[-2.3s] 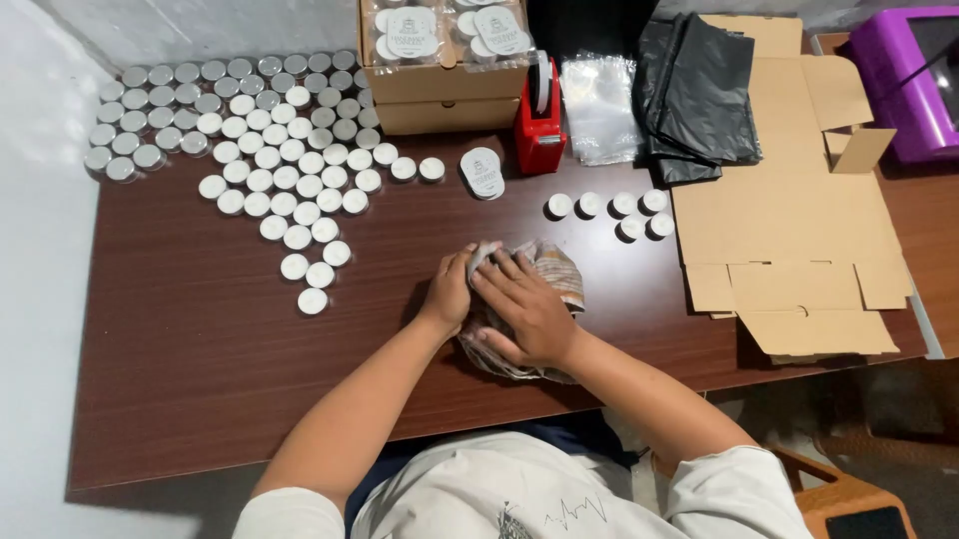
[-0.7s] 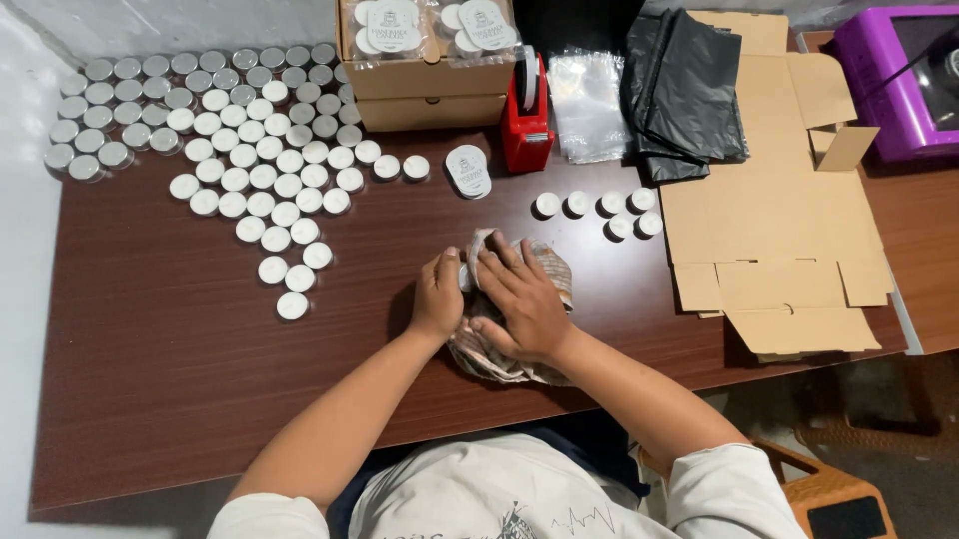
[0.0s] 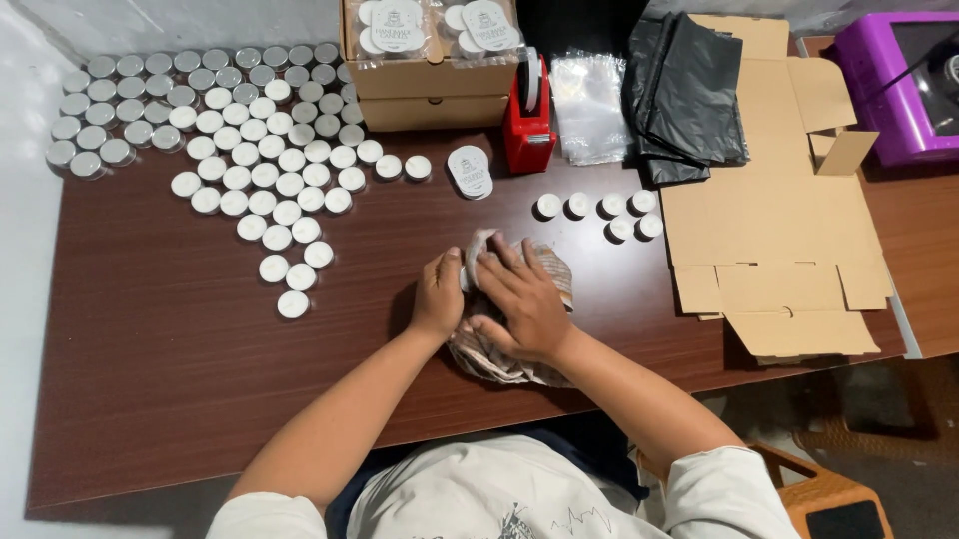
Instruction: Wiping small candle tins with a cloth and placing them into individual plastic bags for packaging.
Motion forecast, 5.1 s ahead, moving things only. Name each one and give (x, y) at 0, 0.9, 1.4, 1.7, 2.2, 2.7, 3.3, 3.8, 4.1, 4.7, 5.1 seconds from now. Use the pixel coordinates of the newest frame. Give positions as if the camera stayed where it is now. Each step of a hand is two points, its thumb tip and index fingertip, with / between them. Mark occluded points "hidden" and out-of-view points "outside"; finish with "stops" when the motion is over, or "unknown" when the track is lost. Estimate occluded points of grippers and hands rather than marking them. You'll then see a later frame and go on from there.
left hand: (453, 251)/(465, 282) (451, 234)/(478, 254) (452, 236)/(470, 257) (454, 243)/(482, 256) (452, 245)/(480, 254) (439, 250)/(465, 263) (448, 250)/(466, 272) (451, 256)/(469, 275) (452, 253)/(473, 267) stops
right hand: (467, 324)/(470, 265) (455, 346)/(454, 293) (452, 345)/(452, 286) (452, 354)/(453, 288) (451, 362)/(452, 293) (452, 360)/(451, 291) (458, 329)/(461, 260) (463, 320)/(464, 253) (460, 329)/(462, 258) (457, 347)/(457, 278) (463, 325)/(466, 256)

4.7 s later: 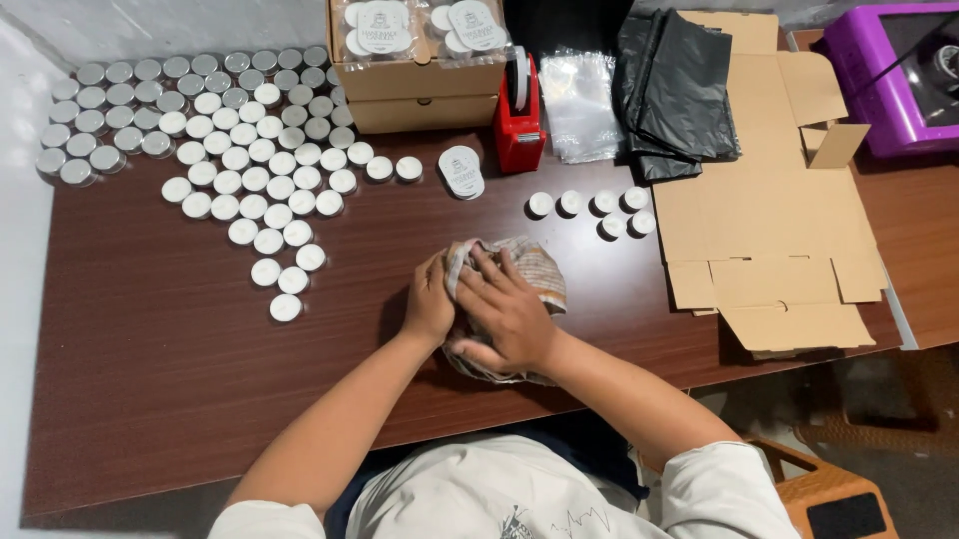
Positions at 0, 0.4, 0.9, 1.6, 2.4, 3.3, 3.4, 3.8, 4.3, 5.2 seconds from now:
small candle tin: (458, 276) (459, 277) (460, 270) (467, 252) (464, 251) (473, 265) (463, 256) (471, 260) (467, 258) (472, 266)
left hand: (443, 249)/(467, 274) (447, 254)/(469, 270) (447, 244)/(469, 255) (475, 260)/(464, 231) (468, 251)/(466, 232) (482, 260)/(479, 254) (468, 252)/(469, 241) (469, 256)/(471, 242) (474, 254)/(475, 247) (479, 258)/(479, 251)
right hand: (451, 348)/(450, 278) (456, 326)/(458, 257) (453, 322)/(459, 250) (466, 316)/(474, 236) (462, 346)/(467, 258) (464, 331)/(473, 243) (467, 339)/(469, 254) (469, 321)/(477, 236) (462, 345)/(468, 251) (463, 332)/(472, 239)

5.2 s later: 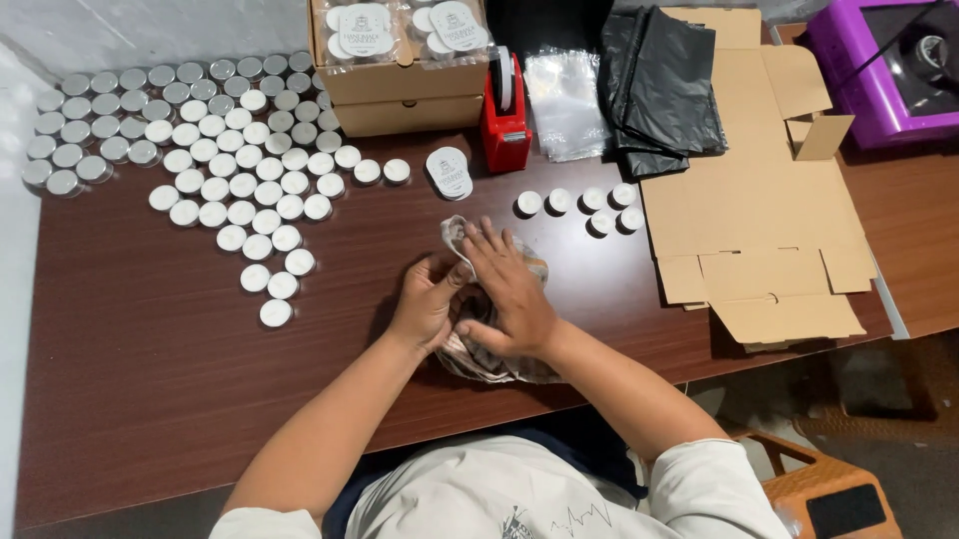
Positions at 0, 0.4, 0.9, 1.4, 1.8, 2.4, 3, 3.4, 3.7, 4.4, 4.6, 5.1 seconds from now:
small candle tin: (463, 268) (449, 253) (465, 265) (453, 255) (457, 257) (458, 260) hidden hidden hidden (456, 259) (451, 258) (469, 272)
left hand: (470, 260)/(469, 253) (450, 247)/(454, 242) (467, 258)/(469, 255) (452, 247)/(457, 241) (457, 252)/(461, 244) (463, 251)/(464, 243) (486, 264)/(483, 256) (475, 256)/(476, 249) (476, 251)/(479, 247) (438, 240)/(465, 247) (455, 259)/(465, 243) (480, 279)/(475, 262)
right hand: (454, 334)/(461, 241) (453, 347)/(453, 257) (453, 322)/(465, 227) (450, 346)/(461, 247) (455, 334)/(467, 237) (447, 346)/(461, 241) (451, 334)/(467, 229) (454, 343)/(462, 238) (452, 322)/(460, 229) (523, 262)/(505, 246) (527, 262)/(512, 252) (516, 255)/(507, 241)

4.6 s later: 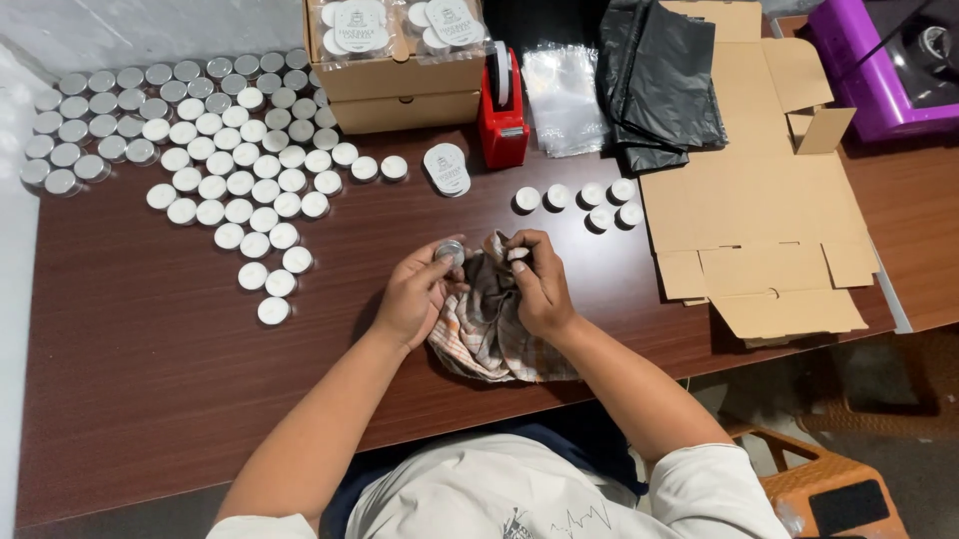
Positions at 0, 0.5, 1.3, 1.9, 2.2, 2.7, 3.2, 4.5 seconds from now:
small candle tin: (448, 255) (466, 269) stops
left hand: (451, 256)/(462, 240) (477, 275)/(472, 258) (472, 280)/(471, 274) (472, 282)/(466, 275) (475, 280)/(465, 280) (454, 288)/(456, 286) (471, 278)/(469, 264) (474, 282)/(471, 274)
right hand: (524, 259)/(509, 248) (513, 252)/(503, 238) (484, 272)/(475, 268) (481, 268)/(471, 261) (487, 270)/(476, 265) (471, 288)/(463, 285) (511, 247)/(496, 240) (485, 261)/(477, 260)

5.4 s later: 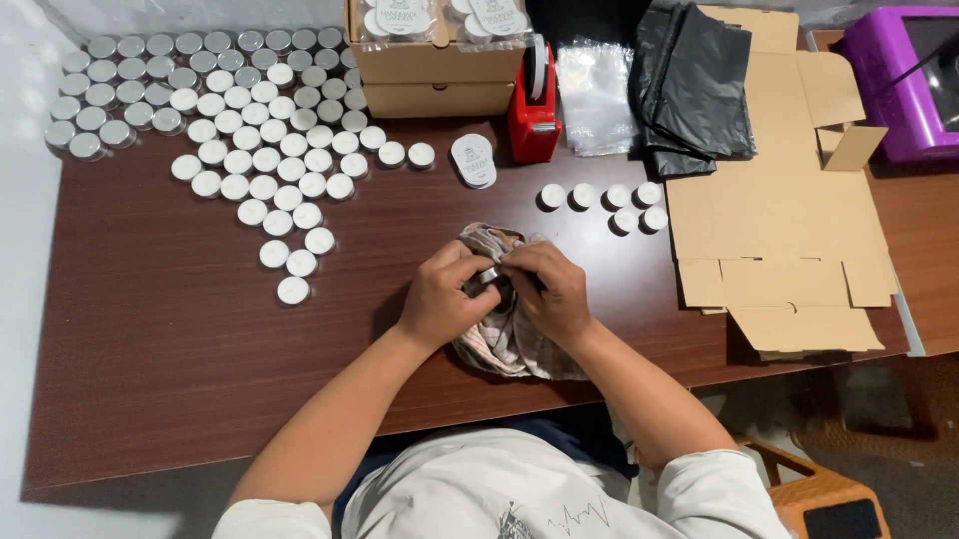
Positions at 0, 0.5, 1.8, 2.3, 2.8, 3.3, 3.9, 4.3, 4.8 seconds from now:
small candle tin: (489, 274) (490, 261) (490, 270) (490, 264) (491, 258) (491, 252) (493, 255) (499, 260) (495, 250)
left hand: (490, 285)/(491, 269) (494, 269)/(498, 249) (496, 277)/(492, 268) (496, 269)/(487, 276) (500, 276)/(485, 279) (496, 263)/(490, 245) (511, 260)/(499, 240) (495, 251)/(500, 237) (492, 251)/(496, 227)
right hand: (507, 263)/(500, 257) (512, 262)/(506, 253) (510, 264)/(499, 263) (495, 286)/(489, 288) (495, 289)/(488, 294) (561, 247)/(549, 235) (511, 264)/(506, 238) (516, 256)/(508, 238) (509, 259)/(494, 258)

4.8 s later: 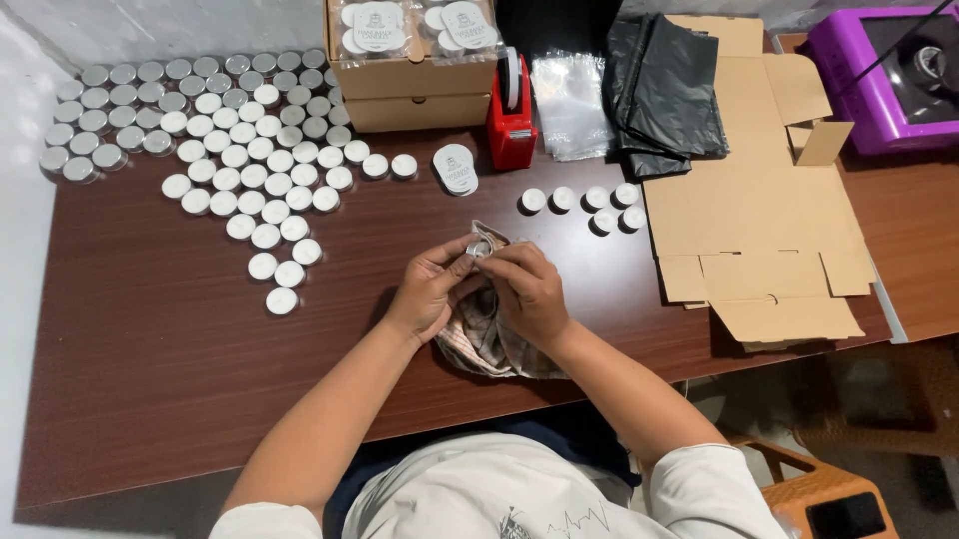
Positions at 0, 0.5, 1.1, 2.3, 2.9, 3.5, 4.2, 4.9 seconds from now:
checked cloth: (493, 314) (495, 314) (495, 315) (493, 313) (498, 316) (513, 316) (498, 312) (498, 316)
small candle tin: (478, 253) (480, 258) (478, 253) (479, 257) (474, 258) (576, 234) (562, 224) (562, 224)
left hand: (475, 253)/(478, 231) (483, 264)/(478, 238) (478, 258)/(477, 237) (477, 256)/(484, 238) (466, 253)/(474, 236) (510, 309)/(508, 270) (453, 273)/(465, 246) (352, 228)/(349, 191)
right hand: (490, 260)/(475, 259) (505, 252)/(489, 244) (493, 257)/(481, 250) (490, 262)/(474, 262) (495, 266)/(498, 235) (548, 237)/(568, 214) (482, 293)/(484, 262) (504, 257)/(505, 263)

